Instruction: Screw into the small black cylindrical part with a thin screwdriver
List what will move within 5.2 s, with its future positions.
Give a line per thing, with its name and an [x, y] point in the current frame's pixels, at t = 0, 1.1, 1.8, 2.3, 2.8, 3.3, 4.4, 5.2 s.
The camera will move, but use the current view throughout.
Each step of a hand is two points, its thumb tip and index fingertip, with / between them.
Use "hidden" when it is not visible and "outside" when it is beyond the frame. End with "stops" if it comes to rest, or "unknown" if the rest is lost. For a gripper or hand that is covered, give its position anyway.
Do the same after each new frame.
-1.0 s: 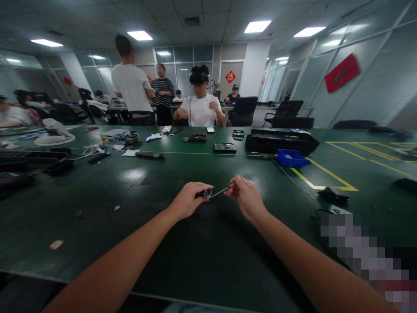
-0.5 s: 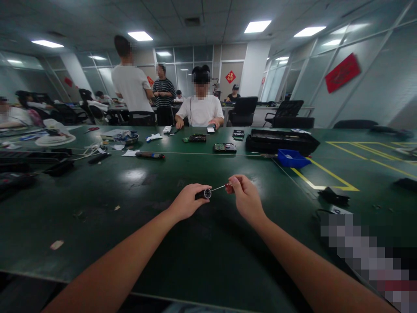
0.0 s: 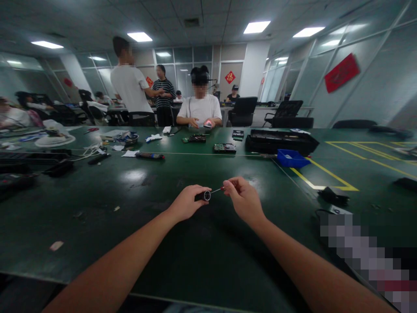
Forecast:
right hand: [226, 182]/[225, 186] [235, 176]/[232, 182] [226, 180]/[231, 191] [226, 185]/[223, 187] [230, 182]/[224, 182] [236, 176]/[233, 182] [229, 178]/[227, 186] [228, 183]/[225, 179]

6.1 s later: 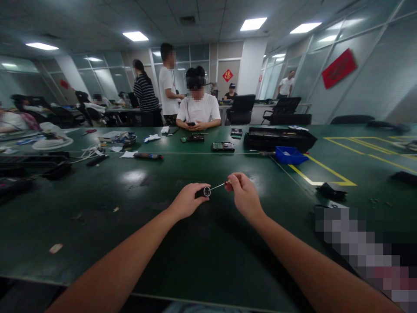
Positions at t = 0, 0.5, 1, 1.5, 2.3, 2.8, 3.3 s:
small black cylindrical part with silver rim: [204, 192] [203, 192] [205, 190] [206, 194] [199, 179] [215, 200] hidden
left hand: [208, 198]/[212, 186] [207, 199]/[210, 188] [208, 195]/[213, 183] [209, 200]/[214, 189] [205, 183]/[205, 174] [222, 203]/[223, 199] [208, 189]/[210, 192]
right hand: [230, 175]/[228, 179] [224, 181]/[223, 182] [235, 172]/[230, 176] [232, 174]/[229, 179] [232, 176]/[229, 181] [235, 175]/[232, 179] [236, 174]/[233, 179]

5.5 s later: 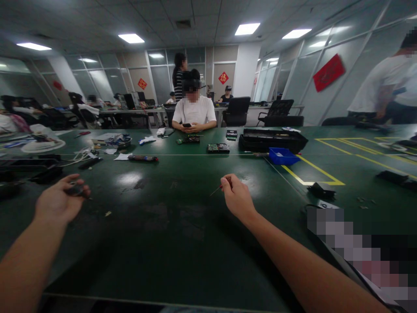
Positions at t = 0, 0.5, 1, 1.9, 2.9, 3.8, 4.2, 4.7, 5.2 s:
small black cylindrical part with silver rim: [76, 190] [177, 184] [203, 200] [196, 191] stops
left hand: [76, 187]/[79, 179] [178, 183]/[183, 171] [202, 207]/[209, 192] [200, 197]/[203, 187] stops
right hand: [223, 179]/[221, 183] [223, 179]/[221, 183] [220, 180]/[218, 184] [220, 178]/[218, 180] [215, 188]/[213, 189] [223, 177]/[219, 179] [227, 175]/[224, 179] [220, 177]/[219, 182] [214, 187]/[215, 188]

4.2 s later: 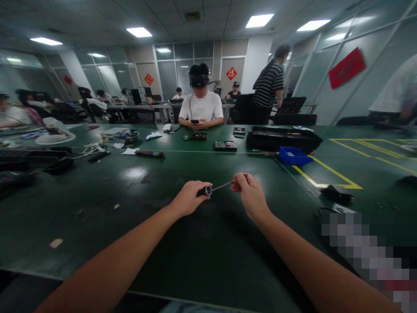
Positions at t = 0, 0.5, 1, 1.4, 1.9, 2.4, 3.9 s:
right hand: [237, 173]/[233, 177] [230, 175]/[229, 180] [224, 185]/[225, 186] [226, 183]/[221, 178] [230, 176]/[227, 179] [235, 174]/[231, 179] [235, 176]/[232, 179]

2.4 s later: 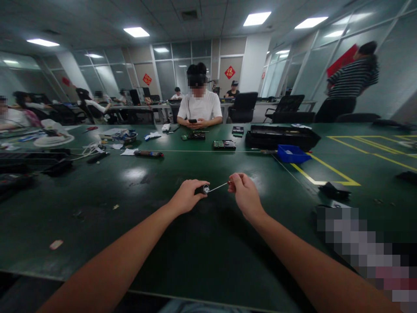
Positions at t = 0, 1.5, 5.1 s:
left hand: [206, 195]/[211, 184] [215, 193]/[216, 192] unknown

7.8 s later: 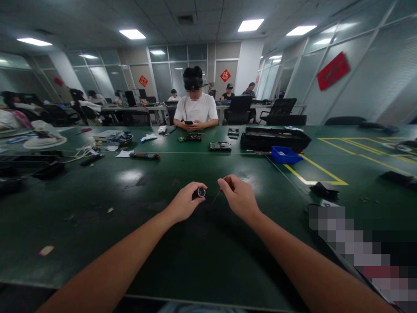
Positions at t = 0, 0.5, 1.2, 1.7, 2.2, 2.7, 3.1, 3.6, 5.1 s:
thin screwdriver with red handle: [219, 192] [215, 186] [216, 185] [217, 184] [215, 189] [218, 184] stops
right hand: [221, 179]/[222, 187] [222, 180]/[219, 179] [222, 179]/[220, 179] [223, 179]/[220, 179] [217, 183]/[227, 194] [223, 176]/[228, 188] [223, 176]/[227, 187] [222, 176]/[228, 188] [221, 178]/[219, 180]

